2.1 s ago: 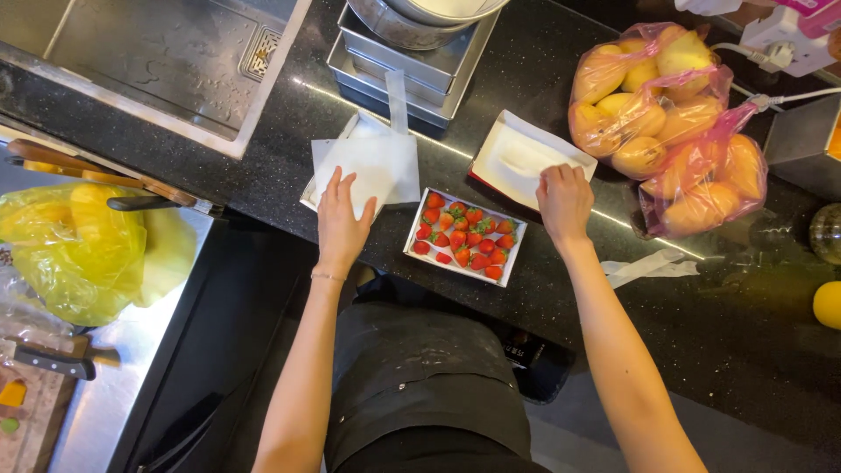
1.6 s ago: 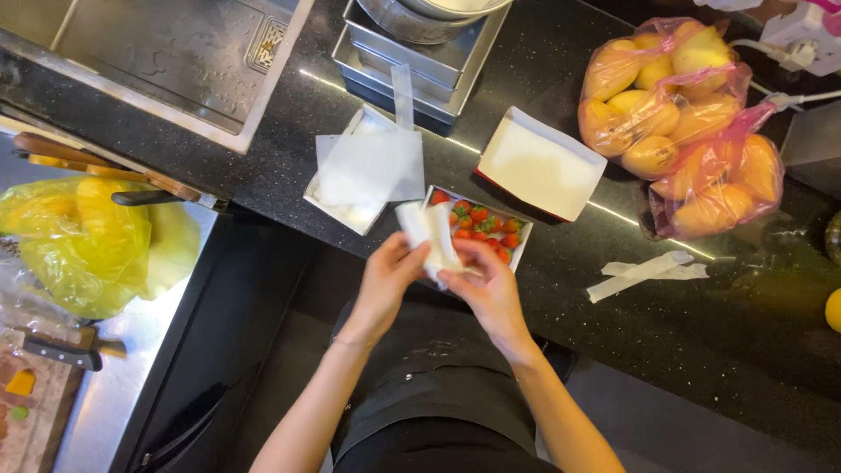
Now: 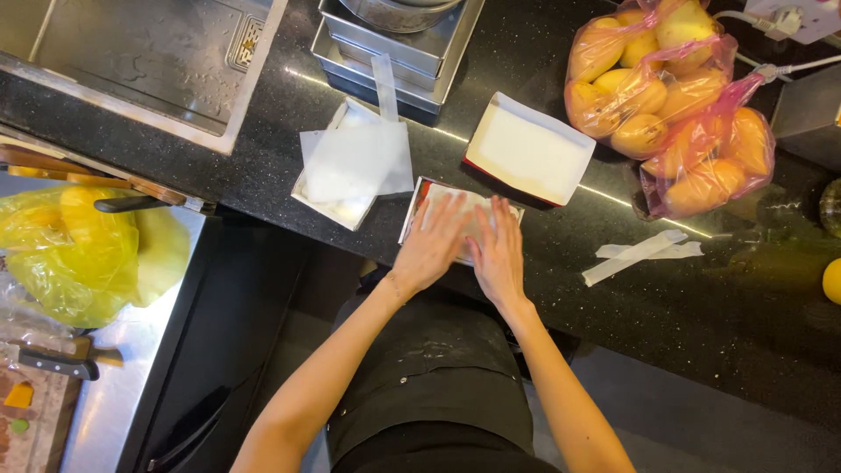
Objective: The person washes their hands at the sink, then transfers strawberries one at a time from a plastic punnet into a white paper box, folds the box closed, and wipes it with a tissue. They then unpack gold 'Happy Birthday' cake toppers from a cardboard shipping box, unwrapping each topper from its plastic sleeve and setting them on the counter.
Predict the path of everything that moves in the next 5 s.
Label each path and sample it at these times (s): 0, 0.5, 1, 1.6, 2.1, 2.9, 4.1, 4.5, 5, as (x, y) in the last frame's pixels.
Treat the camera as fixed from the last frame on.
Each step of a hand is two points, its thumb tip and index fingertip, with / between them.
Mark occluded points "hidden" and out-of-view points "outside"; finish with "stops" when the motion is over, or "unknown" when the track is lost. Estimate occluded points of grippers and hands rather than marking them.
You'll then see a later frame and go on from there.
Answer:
white paper tissue liner: (463, 210) (470, 219) (471, 244) hidden hidden hidden hidden hidden hidden
red strawberry-print box lid: (530, 150) (530, 150) (539, 182) (459, 237) (448, 239) (458, 243) stops
strips of white tape: (640, 254) (640, 254) (640, 254) (640, 254) (640, 254) (640, 254) (640, 254) (643, 250) (321, 68)
left hand: (453, 235)/(458, 210) (470, 252)/(475, 213) (468, 267)/(455, 206) (432, 235)/(411, 211) (414, 239)/(397, 231) (396, 246)/(387, 242) (397, 242)/(372, 230) (379, 239)/(370, 232) (331, 138)/(310, 129)
right hand: (473, 238)/(487, 205) (471, 246)/(484, 212) (563, 225)/(579, 215) (511, 210)/(509, 204) (510, 218)/(517, 215) (503, 293)/(494, 289) (557, 259)/(557, 265) (633, 247)/(642, 256) (451, 142)/(449, 138)

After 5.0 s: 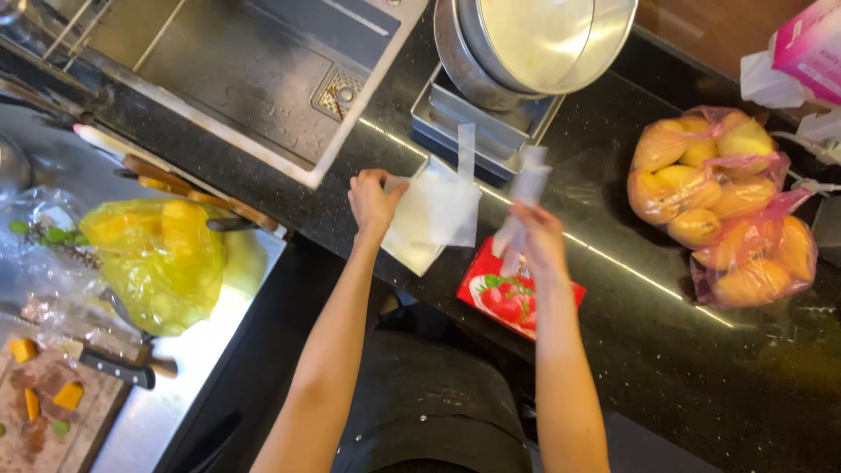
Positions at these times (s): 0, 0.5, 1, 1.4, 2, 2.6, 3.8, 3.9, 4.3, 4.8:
empty white paper tray: (423, 221) (403, 204) (403, 258) (389, 322) outside outside outside outside outside outside
translucent white foam sheet: (434, 210) (403, 196) (401, 247) (380, 314) outside outside outside outside outside outside
strips of white tape: (523, 204) (362, 93) (297, 283) (319, 462) outside outside outside outside outside outside
left hand: (405, 187)/(386, 177) (393, 229)/(387, 215) (392, 264)/(369, 260) (389, 324)/(389, 323) outside outside outside outside outside outside
right hand: (518, 209)/(514, 203) (435, 159)/(441, 157) (400, 252)/(401, 248) (392, 321)/(382, 312) outside outside outside outside outside outside

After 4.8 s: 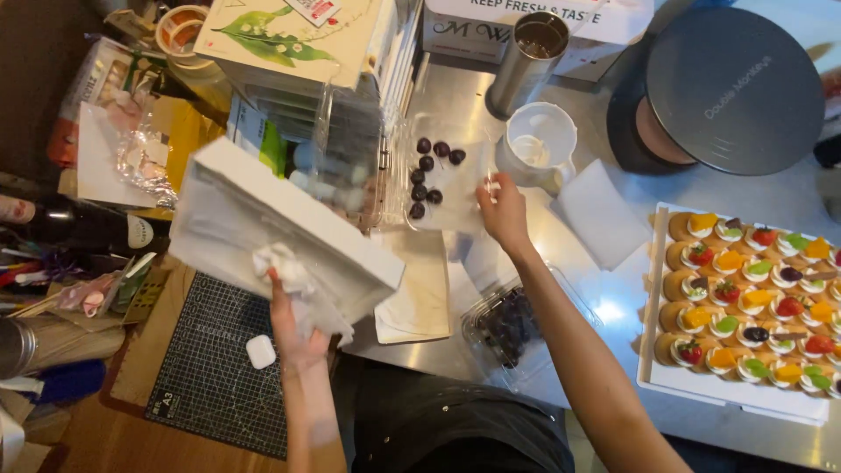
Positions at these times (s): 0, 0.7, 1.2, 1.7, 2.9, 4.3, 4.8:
empty white paper tray: (286, 236) (246, 278) hidden hidden (484, 456) outside outside
translucent white foam sheet: (269, 239) (241, 274) hidden hidden (476, 454) hidden hidden
strips of white tape: (280, 265) (238, 291) hidden hidden (487, 462) hidden hidden
clear plastic punnet with a few cherries: (443, 177) (426, 151) (426, 151) (426, 151) (426, 151) hidden hidden
empty red-sided paper box: (413, 292) (387, 261) (737, 380) outside (565, 427) outside outside
white foam pad: (602, 213) (602, 213) (602, 213) (602, 213) (602, 213) outside outside
left hand: (272, 279)/(291, 251) (238, 304)/(249, 286) unknown
right hand: (478, 187)/(486, 181) (427, 248)/(433, 243) (701, 366)/(702, 349) outside (600, 282)/(597, 264) outside outside

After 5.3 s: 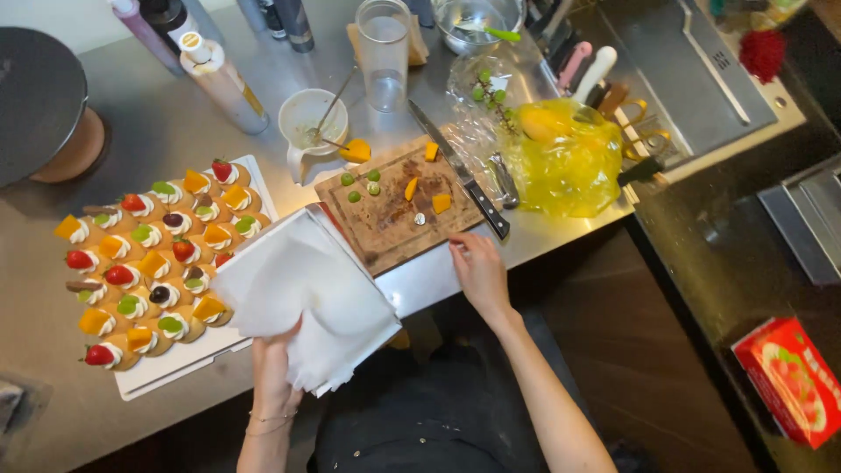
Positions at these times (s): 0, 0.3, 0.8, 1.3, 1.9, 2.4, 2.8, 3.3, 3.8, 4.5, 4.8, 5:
empty white paper tray: (309, 292) (339, 294) (351, 253) (275, 274) (249, 277) (269, 257) (236, 284) stops
empty red-sided paper box: (344, 243) (337, 235) (353, 199) (294, 222) (268, 222) (282, 200) (254, 229) (256, 234) (249, 236) (248, 235) (248, 232) (246, 229)
white foam pad: (296, 289) (330, 294) (343, 258) (271, 277) (253, 278) (277, 258) (239, 284) stops
green grape slice: (419, 218) (409, 232) (385, 263) (323, 302) (292, 304) (315, 277) (280, 310) (279, 314) (274, 314) (274, 313) stops
green grape slice: (373, 175) (373, 175) (373, 175) (373, 175) (333, 205) (278, 245) (274, 272) (271, 279) (265, 280) (266, 277) stops
green grape slice: (373, 189) (373, 189) (373, 189) (373, 189) (376, 188) (319, 230) (260, 274) (257, 282) (252, 282) stops
green grape slice: (353, 196) (353, 196) (353, 196) (353, 196) (353, 196) (353, 196) hidden hidden hidden hidden hidden (363, 223)
left hand: (298, 319)/(296, 299) (340, 310)/(321, 301) (367, 271)/(349, 268) (294, 296)/(285, 283) (258, 298)/(255, 284) (278, 277)/(279, 261) (244, 309)/(247, 295) (243, 311)/(246, 298) (238, 312)/(242, 298) stops
right hand: (453, 249)/(453, 238) (433, 220)/(427, 209) (388, 245)/(381, 235) (319, 264)/(294, 253) (371, 192)/(366, 181) (276, 237)/(268, 222) (338, 184)/(340, 164) (343, 170)/(337, 161) (347, 190)/(346, 181) (355, 224)/(351, 215) (358, 224)/(354, 215) (364, 225)/(360, 216)

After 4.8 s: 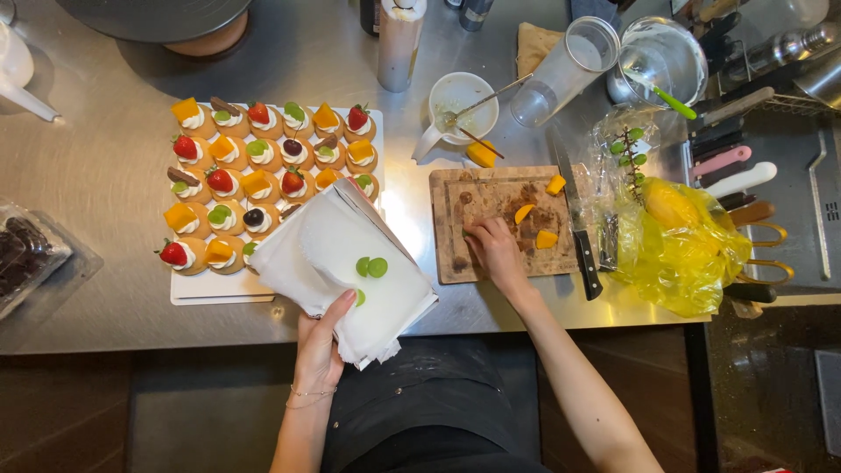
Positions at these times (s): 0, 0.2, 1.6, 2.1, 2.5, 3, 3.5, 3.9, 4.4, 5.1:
empty white paper tray: (343, 268) (345, 267) (337, 275) (345, 269) (339, 272) (334, 266) (334, 270) (348, 263) (406, 276) outside
empty red-sided paper box: (376, 218) (376, 214) (370, 225) (380, 222) (375, 227) (370, 225) (369, 226) (384, 220) (456, 240) outside
white foam pad: (338, 265) (339, 265) (332, 272) (340, 266) (333, 269) (328, 265) (327, 268) (342, 261) (399, 270) outside
green grape slice: (359, 297) (361, 296) (354, 304) (361, 299) (355, 298) (348, 295) (348, 296) (361, 293) (414, 315) outside
green grape slice: (378, 267) (379, 266) (371, 272) (379, 268) (372, 268) (365, 262) (364, 263) (381, 260) (446, 291) outside
green grape slice: (364, 267) (364, 265) (357, 271) (366, 265) (359, 267) (351, 261) (350, 262) (367, 258) (437, 284) outside
green grape slice: hidden (473, 240) (366, 296) (372, 291) (367, 292) (359, 287) (359, 289) (373, 286) (425, 314) outside
green grape slice: hidden hidden (472, 220) (469, 234) (472, 220) (476, 203) (459, 226) (462, 269) (479, 311) outside
left hand: (350, 299)/(347, 280) (351, 296)/(349, 278) (343, 304)/(343, 287) (351, 299)/(348, 279) (344, 300)/(343, 283) (338, 295)/(335, 276) (338, 297)/(336, 279) (352, 292)/(352, 275) (407, 310)/(403, 285) outside
right hand: (469, 239)/(469, 230) (477, 244)/(477, 234) (477, 222)/(475, 211) (471, 240)/(472, 230) (474, 244)/(474, 232) (480, 210)/(480, 196) (467, 230)/(463, 219) (470, 275)/(465, 265) (472, 334)/(483, 315) outside

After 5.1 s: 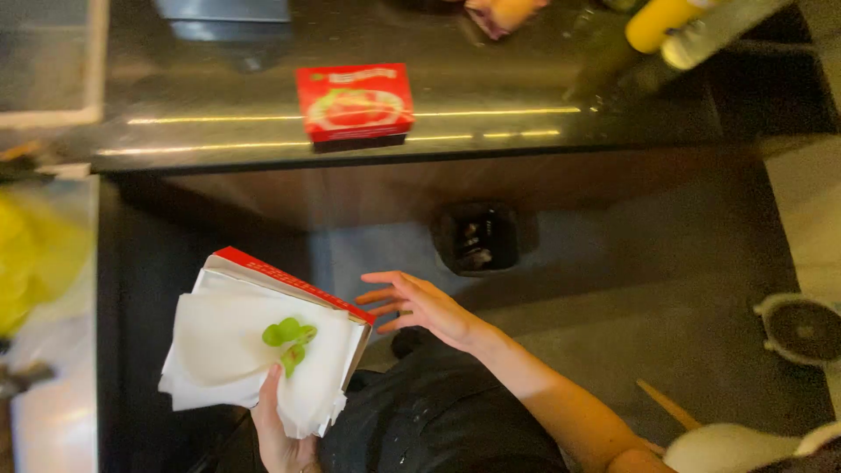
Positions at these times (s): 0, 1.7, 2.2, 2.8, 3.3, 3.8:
red strawberry-print box lid: (355, 101) (355, 101) (355, 101) (355, 101) (460, 172) (444, 153)
empty red-sided paper box: (294, 286) hidden (529, 265) stops
right hand: (399, 278)/(366, 278) (489, 231)/(489, 223) (497, 255)/(499, 257) (499, 187)/(522, 180) (481, 170)/(475, 162) (466, 167)/(451, 171)

